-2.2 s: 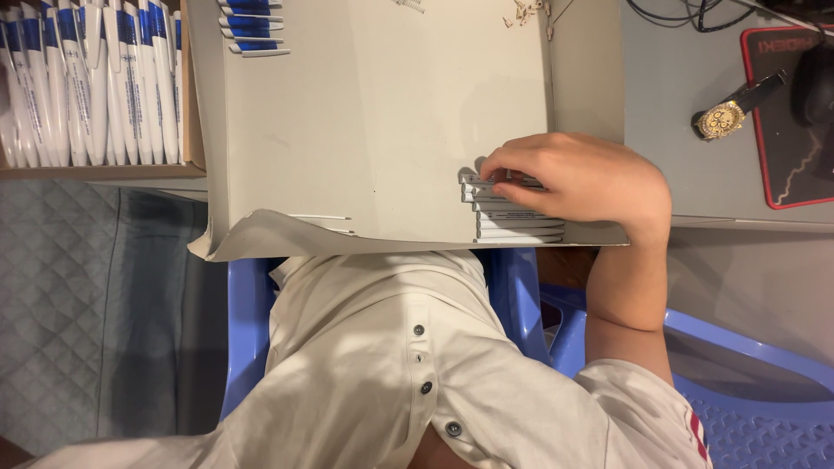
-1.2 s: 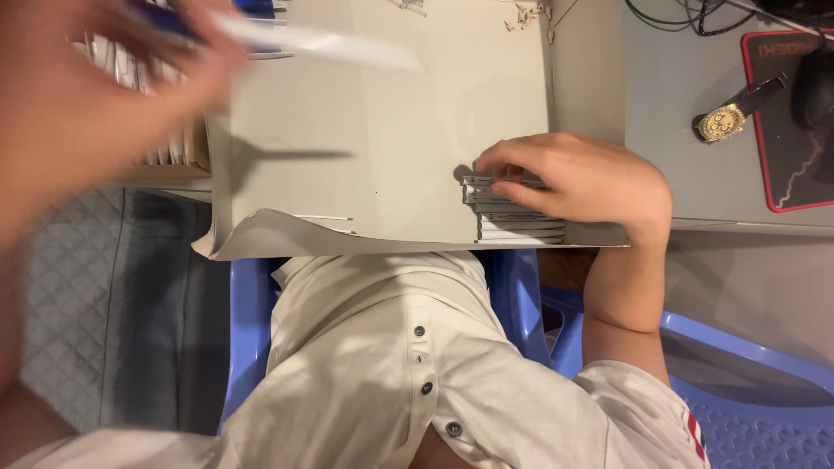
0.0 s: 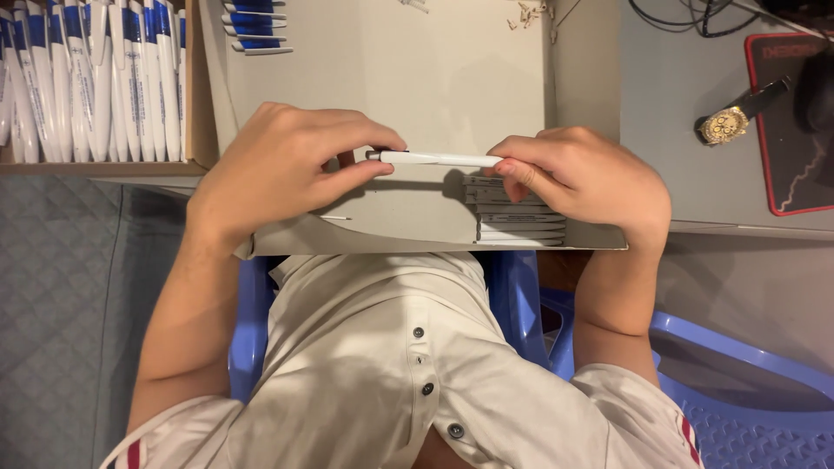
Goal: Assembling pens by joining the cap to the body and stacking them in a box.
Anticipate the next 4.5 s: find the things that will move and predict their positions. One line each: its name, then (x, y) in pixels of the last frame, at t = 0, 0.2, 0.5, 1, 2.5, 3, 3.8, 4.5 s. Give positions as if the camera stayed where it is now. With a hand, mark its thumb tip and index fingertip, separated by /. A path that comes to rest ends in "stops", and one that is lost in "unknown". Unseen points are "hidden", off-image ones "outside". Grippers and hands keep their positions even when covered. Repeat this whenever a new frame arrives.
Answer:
left hand: (389, 167)/(396, 152) (386, 163)/(394, 150) (389, 176)/(395, 148) (386, 166)/(384, 174) (389, 174)/(385, 155) (393, 186)/(394, 148) (391, 175)/(390, 159) (391, 176)/(386, 157)
right hand: (504, 165)/(502, 181) (505, 160)/(507, 176) (512, 151)/(520, 180) (512, 158)/(522, 185) (508, 156)/(510, 176) (504, 160)/(505, 171) (500, 169)/(505, 168) (504, 160)/(507, 175)

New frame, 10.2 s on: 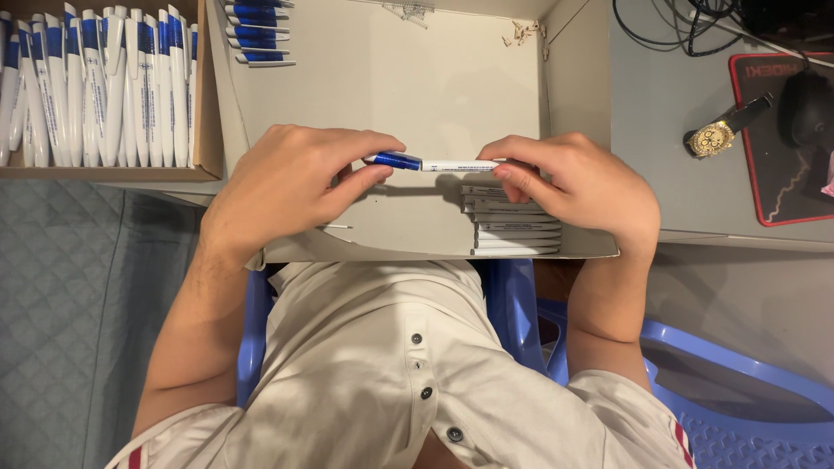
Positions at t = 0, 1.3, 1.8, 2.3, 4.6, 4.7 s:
blue pen cap with white clip: (397, 160) (308, 59) hidden hidden hidden hidden
left hand: (385, 169)/(396, 152) (292, 67)/(298, 53) unknown
right hand: (503, 168)/(483, 166) (500, 177)/(491, 173) (505, 177)/(488, 178) (507, 175)/(487, 171) (496, 183)/(492, 176) (496, 186)/(491, 177)

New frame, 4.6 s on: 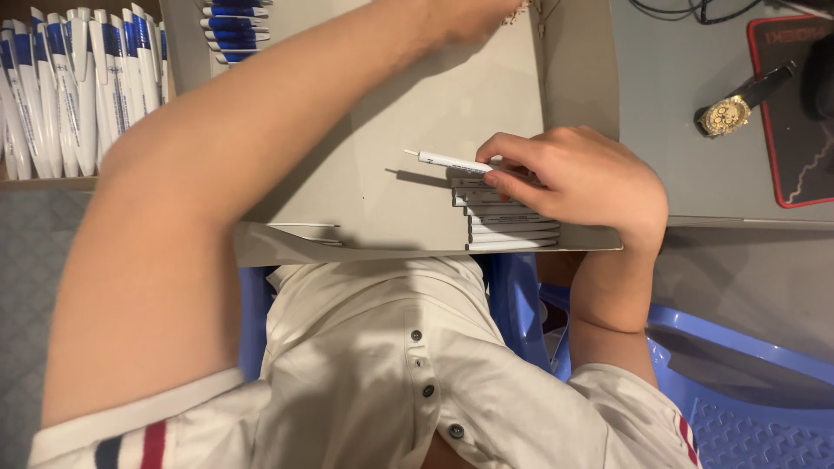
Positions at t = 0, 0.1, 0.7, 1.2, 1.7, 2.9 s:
thin white ink refill: (412, 152) (411, 155) (410, 154) (409, 180) (391, 183) (323, 223)
left hand: (461, 24)/(485, 28) (477, 21)/(486, 28) (478, 123)/(433, 110) (345, 181)/(353, 193) (326, 182)/(307, 197) (303, 198)/(307, 207)

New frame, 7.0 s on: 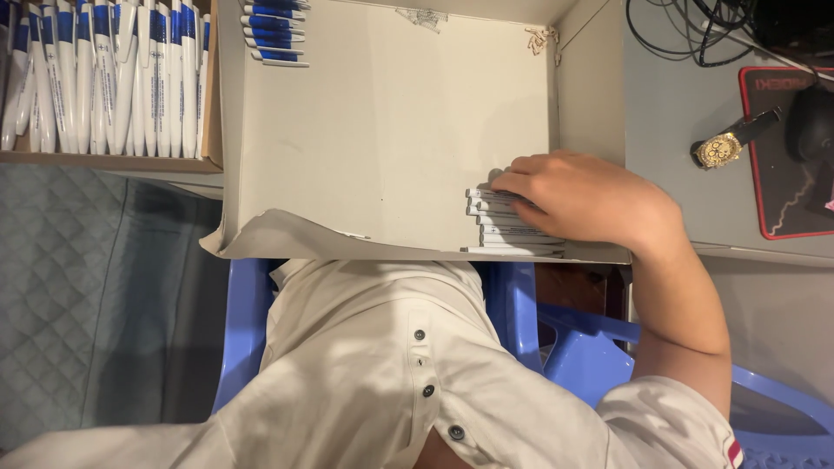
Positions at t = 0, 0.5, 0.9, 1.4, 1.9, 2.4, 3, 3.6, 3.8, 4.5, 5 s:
white pen with blue cap: hidden hidden hidden (445, 144) (450, 163) (455, 150) (452, 155) (453, 161) stops
right hand: (515, 209)/(503, 196) (508, 206)/(499, 193) (509, 177)/(500, 182) (495, 175)/(488, 157) (503, 166)/(506, 187) (505, 158)/(503, 160) (514, 148)/(519, 186) (512, 156)/(531, 188) (508, 159)/(517, 179) (511, 152)/(519, 185) (505, 159)/(517, 186)

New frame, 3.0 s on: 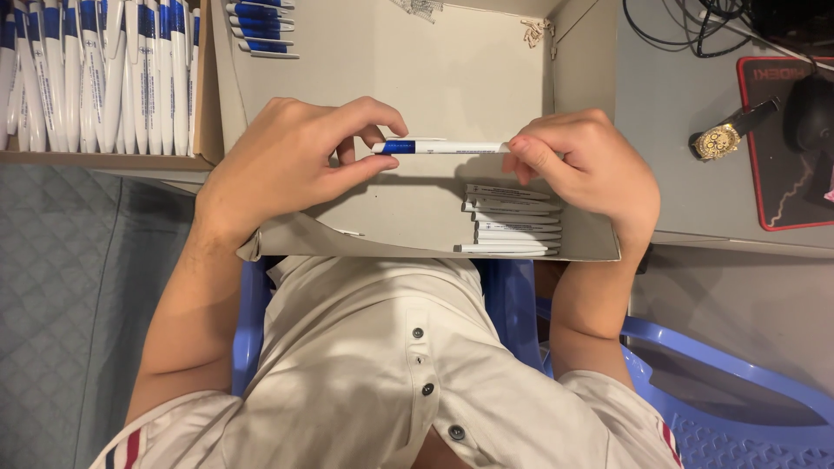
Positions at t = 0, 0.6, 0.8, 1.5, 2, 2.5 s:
left hand: (392, 161)/(394, 139) (391, 160)/(394, 154) (390, 159)/(393, 158) (390, 169)/(394, 144) (392, 166)/(395, 150) (391, 166)/(392, 155)
right hand: (513, 139)/(518, 178) (511, 147)/(530, 180) (507, 151)/(516, 171) (510, 143)/(518, 177) (504, 151)/(517, 178) (501, 157)/(512, 158)

